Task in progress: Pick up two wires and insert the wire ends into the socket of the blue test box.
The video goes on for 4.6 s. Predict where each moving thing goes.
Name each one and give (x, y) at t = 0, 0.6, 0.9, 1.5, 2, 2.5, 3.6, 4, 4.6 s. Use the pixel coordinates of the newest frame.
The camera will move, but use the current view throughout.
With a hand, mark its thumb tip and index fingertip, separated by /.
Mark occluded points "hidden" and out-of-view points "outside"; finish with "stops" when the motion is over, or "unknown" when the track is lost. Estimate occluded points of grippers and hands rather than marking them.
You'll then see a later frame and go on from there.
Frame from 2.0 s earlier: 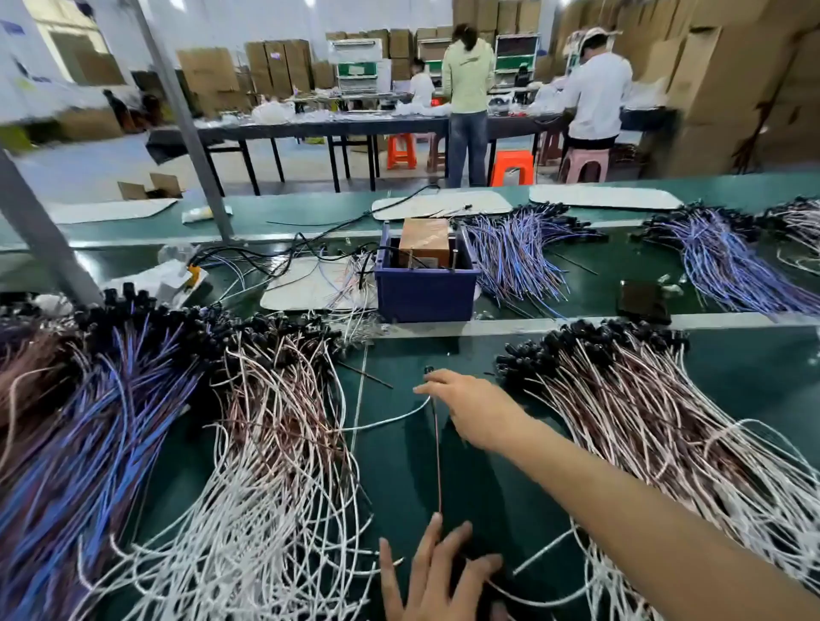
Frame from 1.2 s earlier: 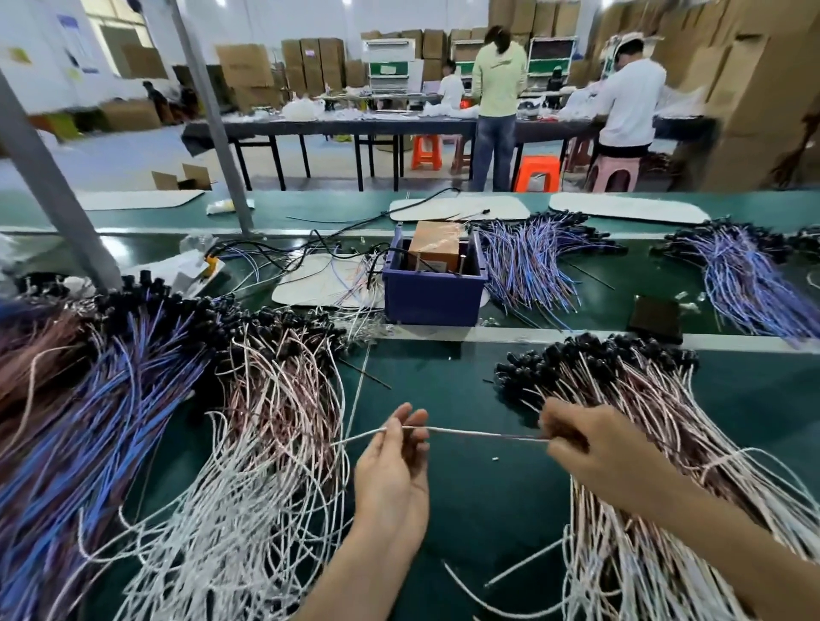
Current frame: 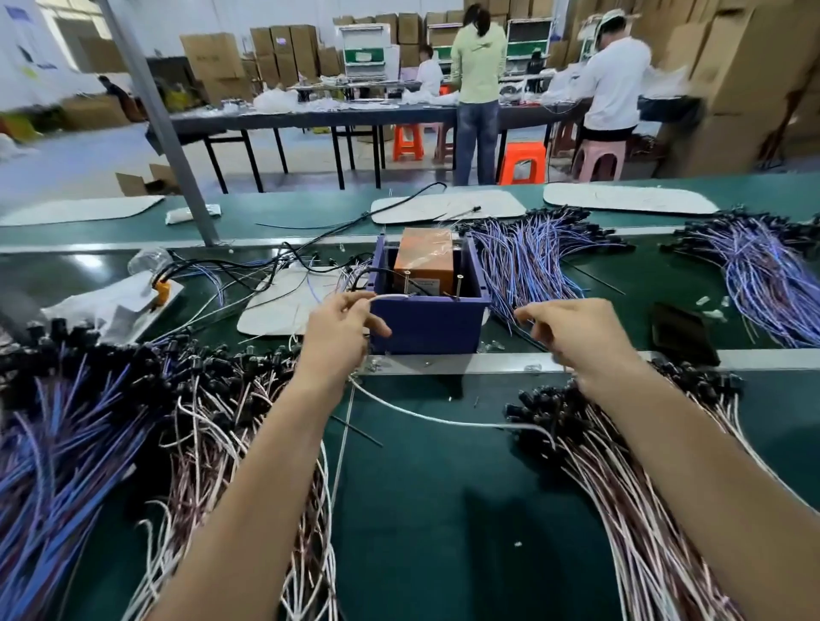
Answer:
white and brown wire pair with black bulb socket: (416, 415) (419, 435) (413, 431) (410, 436) (408, 435) (408, 441) (407, 442) (409, 443) (408, 451)
left hand: (361, 301)/(377, 297) (379, 320)/(379, 326) (378, 315)/(379, 322) (383, 320)/(384, 326) (380, 318)/(382, 325) (385, 322)/(386, 329) (384, 323)/(387, 330) (385, 324)/(386, 331) (413, 314)/(416, 328)
right hand: (526, 308)/(512, 314) (470, 315)/(466, 318) (471, 321)/(466, 314) (471, 324)/(467, 313) (475, 318)/(471, 308) (470, 321)/(465, 311) stops

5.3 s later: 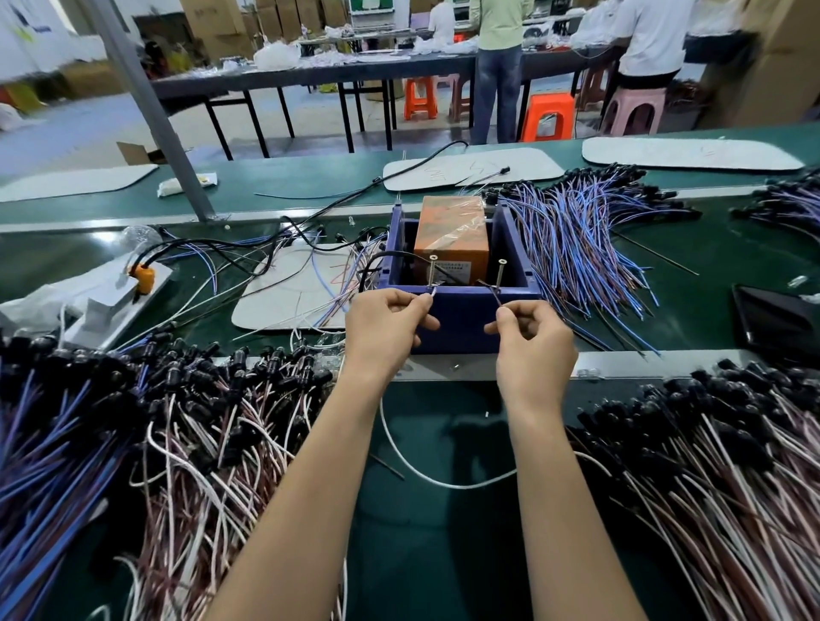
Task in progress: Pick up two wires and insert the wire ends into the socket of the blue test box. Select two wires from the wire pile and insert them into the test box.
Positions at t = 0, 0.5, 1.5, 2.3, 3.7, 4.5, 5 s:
white and brown wire pair with black bulb socket: (429, 481) (430, 481) outside outside hidden hidden hidden
white and brown wire pair with black bulb socket: hidden hidden hidden hidden (348, 474) (386, 489) (392, 489)
left hand: (426, 293)/(431, 310) (424, 289)/(429, 310) outside outside (344, 442)/(333, 409) (292, 418)/(320, 393) (364, 383)/(353, 381)
right hand: (505, 305)/(500, 310) (514, 303)/(506, 308) (682, 136)/(698, 132) (629, 492)/(658, 497) (356, 398)/(326, 387) (381, 421)/(373, 362) (375, 448)/(360, 377)

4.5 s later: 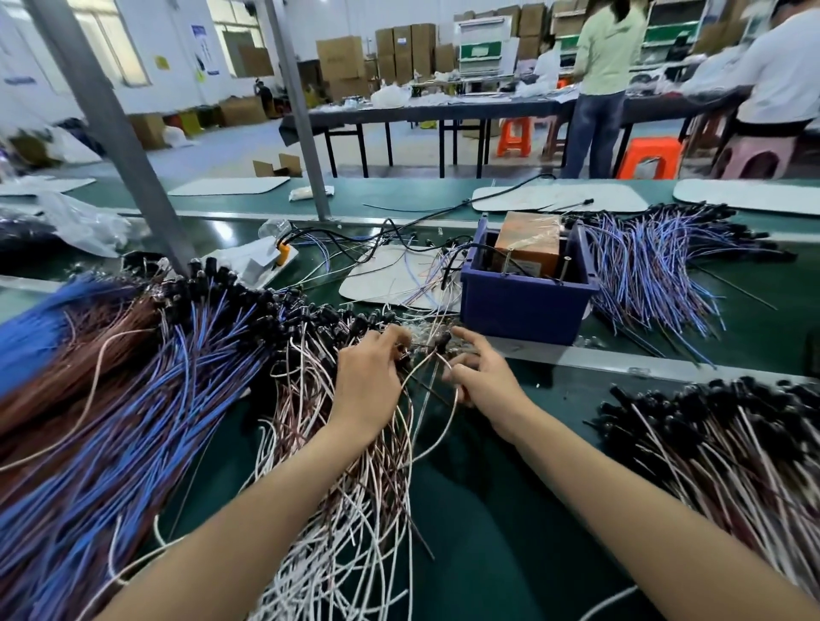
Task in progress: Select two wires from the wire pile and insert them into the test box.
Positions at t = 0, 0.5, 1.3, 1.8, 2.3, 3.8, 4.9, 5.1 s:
white and brown wire pair with black bulb socket: (446, 425) (449, 429) (456, 376) (524, 340) (559, 408) (545, 415) (534, 423) (532, 423)
left hand: (385, 353)/(408, 340) (440, 341)/(431, 342) (442, 193)/(458, 199) (421, 315)/(417, 278) (451, 438)/(500, 435) (482, 281)/(491, 288) (492, 296)/(496, 301) (491, 296)/(496, 301)
right hand: (449, 373)/(449, 329) (442, 390)/(438, 335) (443, 385)/(426, 400) (617, 348)/(581, 321) (639, 389)/(620, 356) (586, 300)/(575, 308) stops

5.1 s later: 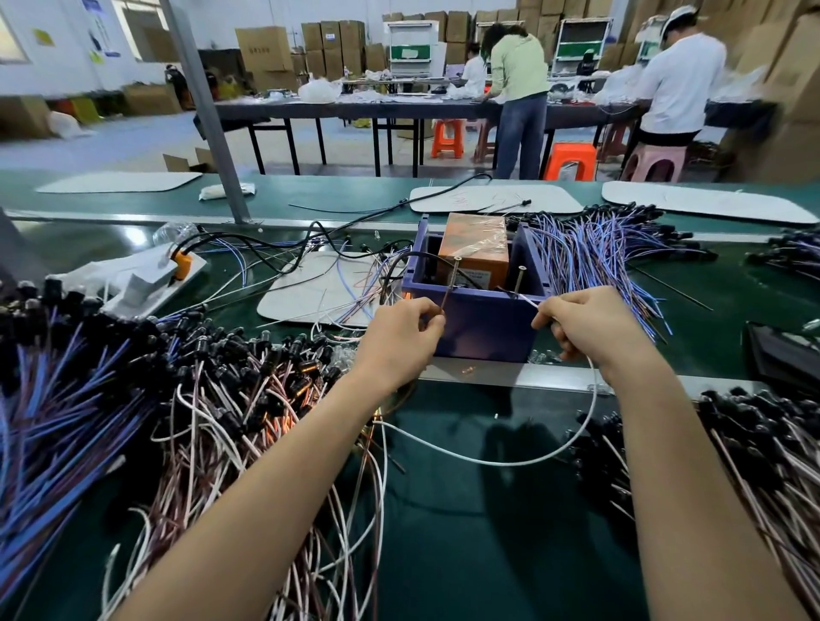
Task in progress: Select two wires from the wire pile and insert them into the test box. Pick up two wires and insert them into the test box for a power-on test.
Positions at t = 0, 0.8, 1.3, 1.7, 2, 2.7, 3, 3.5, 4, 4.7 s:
white and brown wire pair with black bulb socket: (493, 464) (524, 440) outside (665, 606) stops
white and brown wire pair with black bulb socket: hidden hidden (418, 520) (462, 439) (417, 484) (499, 366) (503, 320) (481, 334) (439, 415) (377, 436)
left hand: (438, 313)/(442, 318) (477, 288)/(491, 298) (549, 514)/(648, 547) (472, 446)/(468, 430) (514, 414)/(521, 411) (427, 365)/(445, 372) (318, 284)/(336, 262) (269, 226)/(303, 227) (334, 200)/(359, 222) (422, 308)/(417, 308)
right hand: (544, 314)/(533, 329) (581, 242)/(566, 269) outside (607, 460)/(611, 478) (521, 419)/(495, 387) (676, 375)/(669, 376) (622, 381)/(709, 418) (635, 382)/(646, 414) (581, 407)/(539, 404) (440, 449)/(421, 450)

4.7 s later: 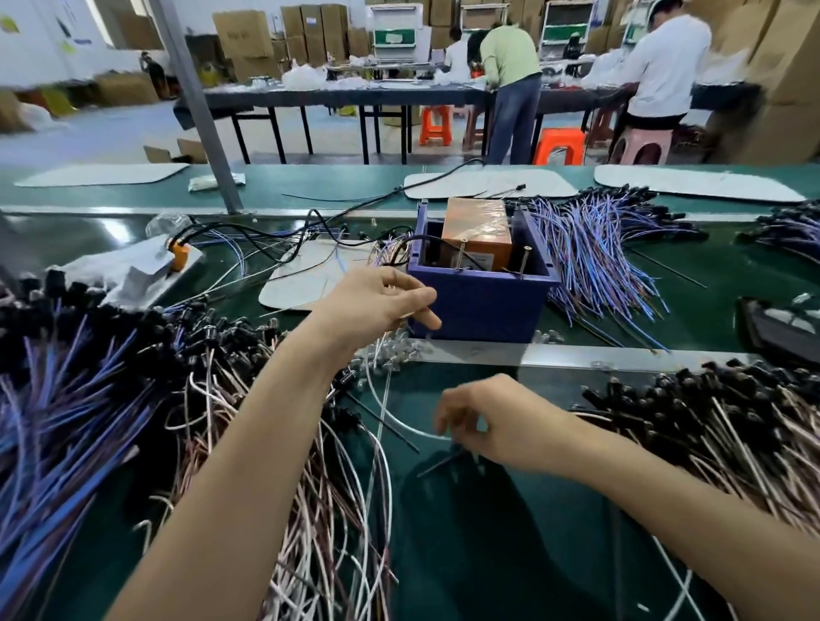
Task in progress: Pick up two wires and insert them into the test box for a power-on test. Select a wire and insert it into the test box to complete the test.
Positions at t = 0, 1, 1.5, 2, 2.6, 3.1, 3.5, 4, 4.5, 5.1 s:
white and brown wire pair with black bulb socket: (391, 416) (501, 250) (515, 272) (510, 293) (513, 295) (527, 295) outside (767, 507) hidden hidden
left hand: (432, 289)/(426, 290) (425, 272)/(439, 270) (443, 268)/(442, 277) (438, 275)/(437, 284) (438, 275)/(438, 283) (448, 295)/(447, 300) (540, 347)/(534, 361) (666, 460)/(640, 429) (698, 416)/(672, 358) (547, 419)/(544, 375)
right hand: (453, 427)/(434, 428) (572, 264)/(561, 253) (548, 272)/(548, 284) (539, 299)/(534, 313) (542, 301)/(537, 316) (535, 295)/(534, 311) (737, 311)/(748, 380) (702, 453)/(747, 467) (706, 419)/(708, 409) (632, 442)/(615, 390)

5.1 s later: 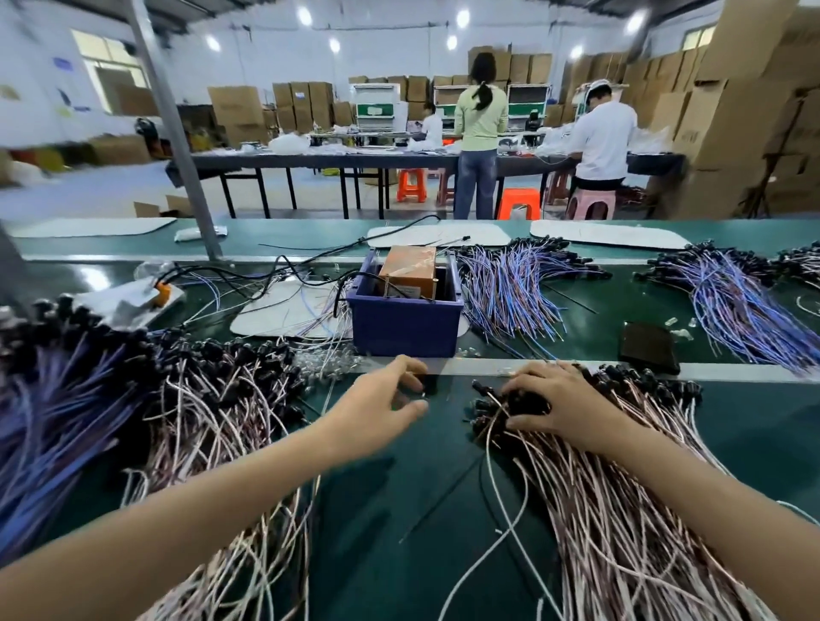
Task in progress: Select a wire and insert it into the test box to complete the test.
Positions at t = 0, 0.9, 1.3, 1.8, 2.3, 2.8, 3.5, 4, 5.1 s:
white and brown wire pair with black bulb socket: hidden (344, 476) (388, 403) (376, 278) (374, 348) (361, 330) (380, 399) (393, 406) (414, 352)
left hand: (428, 400)/(429, 369) (386, 412)/(380, 406) (429, 324)/(430, 320) (373, 267)/(388, 257) (362, 278)/(366, 286) (313, 270)/(317, 266) (376, 299)/(377, 316) (398, 339)/(394, 350) (397, 306)/(402, 302)
right hand: (500, 421)/(496, 387) (443, 374)/(440, 367) (476, 260)/(476, 257) (522, 286)/(523, 291) (415, 370)/(395, 372) (350, 420)/(354, 420) (405, 283)/(398, 286) (409, 270)/(403, 279) (380, 298)/(390, 332)

